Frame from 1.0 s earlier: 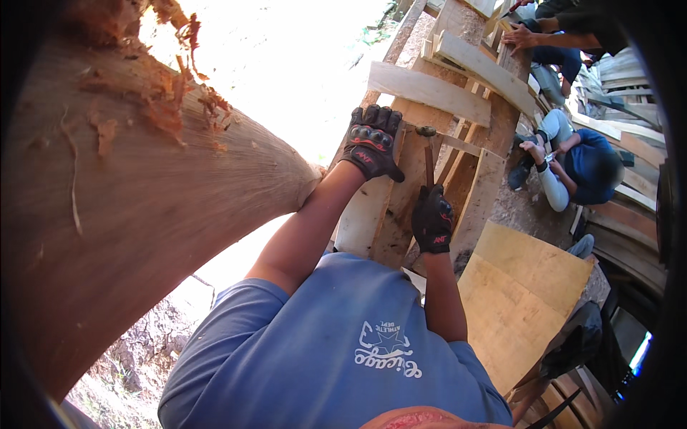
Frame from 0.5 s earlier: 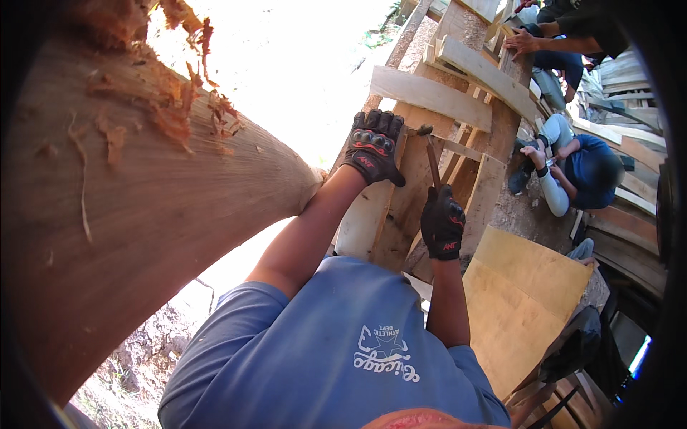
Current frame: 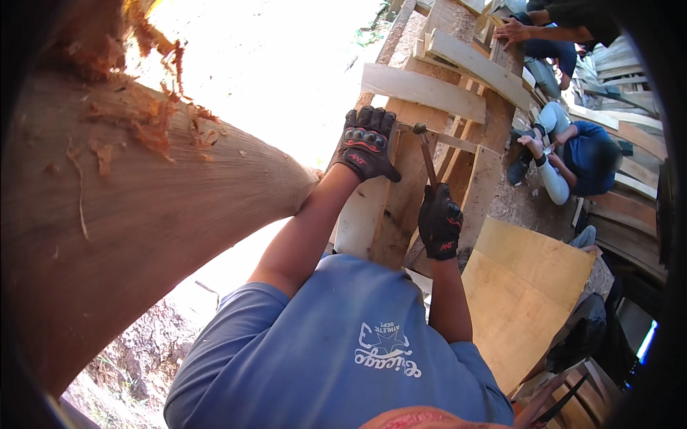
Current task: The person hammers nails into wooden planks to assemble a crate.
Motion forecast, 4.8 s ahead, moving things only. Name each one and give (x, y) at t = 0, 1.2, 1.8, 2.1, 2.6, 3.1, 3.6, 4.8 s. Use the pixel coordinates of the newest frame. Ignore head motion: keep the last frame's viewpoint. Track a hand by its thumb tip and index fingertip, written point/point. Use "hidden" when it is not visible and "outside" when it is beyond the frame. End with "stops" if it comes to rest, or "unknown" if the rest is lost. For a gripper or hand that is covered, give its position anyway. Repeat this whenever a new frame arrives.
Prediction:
hammer with wooden handle: (429, 165) (420, 219) (429, 220) (439, 227) (420, 232) (409, 235) (430, 230) (477, 247)
left hand: (397, 174)/(388, 116) (408, 153)/(398, 113) (408, 149)/(398, 117) (430, 231)/(432, 185) (426, 242)/(434, 211) (410, 241)/(416, 219) (380, 201)/(363, 162) (379, 206)/(364, 154)
right hand: (428, 191)/(434, 192) (394, 241)/(399, 244) (414, 242)/(412, 238) (427, 253)/(424, 246) (417, 255)/(417, 251) (410, 274)/(410, 257) (430, 262)/(429, 255) (461, 260)/(474, 256)

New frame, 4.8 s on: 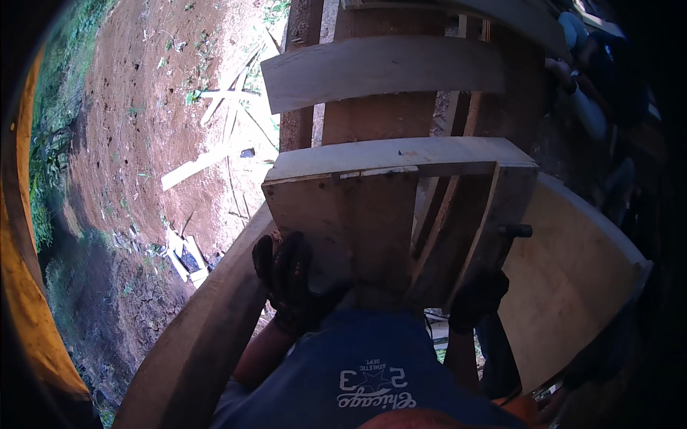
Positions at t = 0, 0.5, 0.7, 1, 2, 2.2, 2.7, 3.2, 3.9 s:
hammer with wooden handle: (500, 257) (491, 245) (489, 235) (492, 236) (496, 227) (493, 224) (496, 217) (494, 252) (467, 243)
partly assembled wooden crate: (399, 234) (399, 234) (399, 234) (399, 234) (402, 224) (398, 219) (397, 225) (395, 241) (388, 213)
left hand: (349, 275)/(299, 235) (424, 194)/(397, 123) (424, 192)/(407, 125) (419, 209)/(396, 147) (327, 275)/(314, 251) (320, 272)/(321, 257) (324, 289)/(321, 270) (315, 288)/(310, 271) (299, 262)/(292, 249)
right hand: (480, 275)/(495, 271) (481, 264)/(489, 263) (472, 266)/(484, 256) (477, 263)/(486, 257) (487, 247)/(487, 249) (485, 248)/(489, 244) (489, 238)/(491, 242) (488, 278)/(488, 277) (454, 271)/(465, 264)

